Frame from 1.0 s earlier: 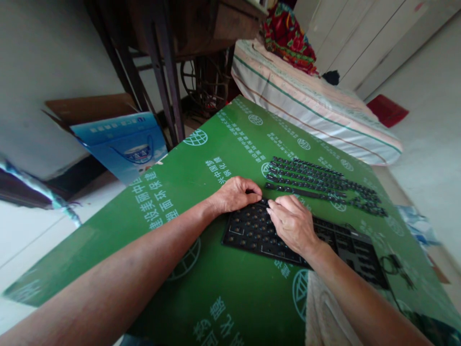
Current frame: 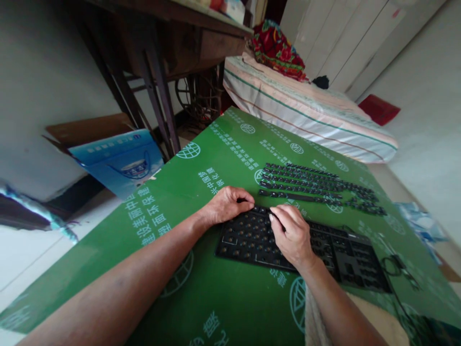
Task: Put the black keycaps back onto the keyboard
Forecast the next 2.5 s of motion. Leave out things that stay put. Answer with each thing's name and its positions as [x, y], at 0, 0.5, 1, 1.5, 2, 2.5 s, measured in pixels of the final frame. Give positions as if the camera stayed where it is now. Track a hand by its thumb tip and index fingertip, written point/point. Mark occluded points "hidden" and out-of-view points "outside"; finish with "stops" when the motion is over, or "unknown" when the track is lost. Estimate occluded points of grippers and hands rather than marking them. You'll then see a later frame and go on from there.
right hand: [274, 217]/[266, 210] [266, 219]/[262, 211] [269, 216]/[266, 204] [269, 212]/[265, 202] stops

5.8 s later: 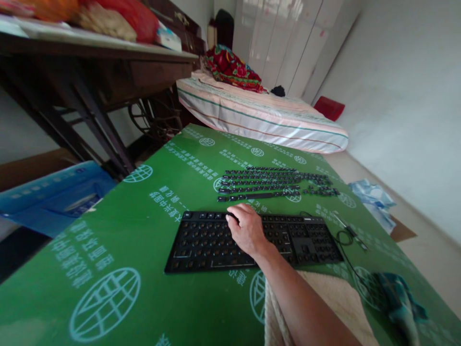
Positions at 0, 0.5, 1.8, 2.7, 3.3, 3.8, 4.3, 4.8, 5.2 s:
black keycap: hidden hidden [245, 168] [239, 165] [232, 221] [230, 222] [224, 221] stops
right hand: [229, 216]/[224, 214] [227, 217]/[221, 215] [248, 169]/[244, 171] [240, 168]/[237, 169] [234, 223]/[228, 222] [233, 223]/[227, 223] [227, 221]/[220, 223] [226, 221]/[221, 225] [228, 221]/[224, 221]

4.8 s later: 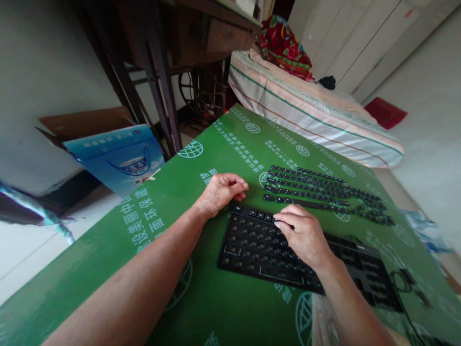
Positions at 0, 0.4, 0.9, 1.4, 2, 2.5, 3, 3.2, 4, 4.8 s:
right hand: [277, 220]/[270, 222] [279, 221]/[273, 219] [277, 221]/[274, 221] [278, 221]/[275, 220] [278, 222]/[276, 220] [278, 222]/[276, 220] [278, 222]/[276, 221] [279, 222]/[276, 221] [278, 223]/[276, 221] [276, 232]/[272, 218]

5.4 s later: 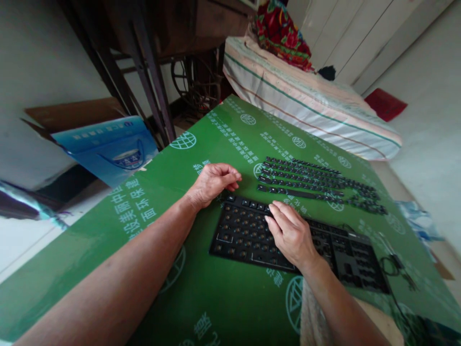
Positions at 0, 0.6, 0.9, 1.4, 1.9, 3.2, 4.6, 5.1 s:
black keycap: hidden hidden hidden hidden hidden [290, 158] [298, 213] [283, 210]
right hand: [270, 220]/[266, 206] [270, 220]/[266, 211] [268, 219]/[265, 211] [269, 214]/[265, 208] [294, 187]/[285, 186] [292, 160]/[289, 162] [304, 217]/[295, 218] [285, 214]/[282, 210]

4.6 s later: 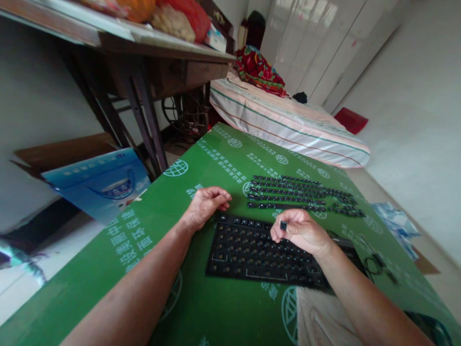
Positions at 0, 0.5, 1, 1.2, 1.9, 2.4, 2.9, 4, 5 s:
black keycap: [283, 226] [273, 225] [270, 226] [270, 226] [270, 226] [270, 226] [270, 226] [269, 227] hidden
right hand: [288, 228]/[281, 230] [275, 228]/[272, 225] [272, 229]/[270, 228] [272, 229]/[270, 229] [273, 230]/[272, 231] [274, 228]/[275, 235] [271, 229]/[270, 233] [266, 238]/[268, 225] [270, 236]/[268, 227]

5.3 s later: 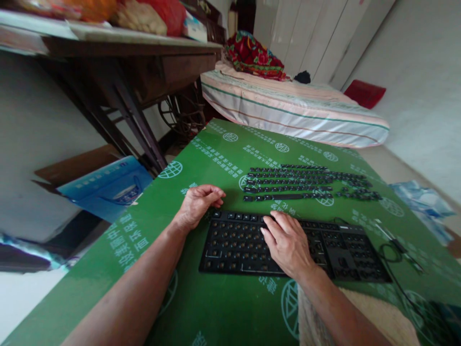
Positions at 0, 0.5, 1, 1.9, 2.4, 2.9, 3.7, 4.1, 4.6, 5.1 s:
right hand: [264, 229]/[263, 219] [253, 232]/[253, 219] [250, 236]/[251, 219] [234, 237]/[235, 216] [231, 238]/[233, 217] [243, 235]/[243, 217] [253, 235]/[255, 218] [256, 231]/[258, 217] [273, 217]/[272, 210] [284, 210]/[277, 210]

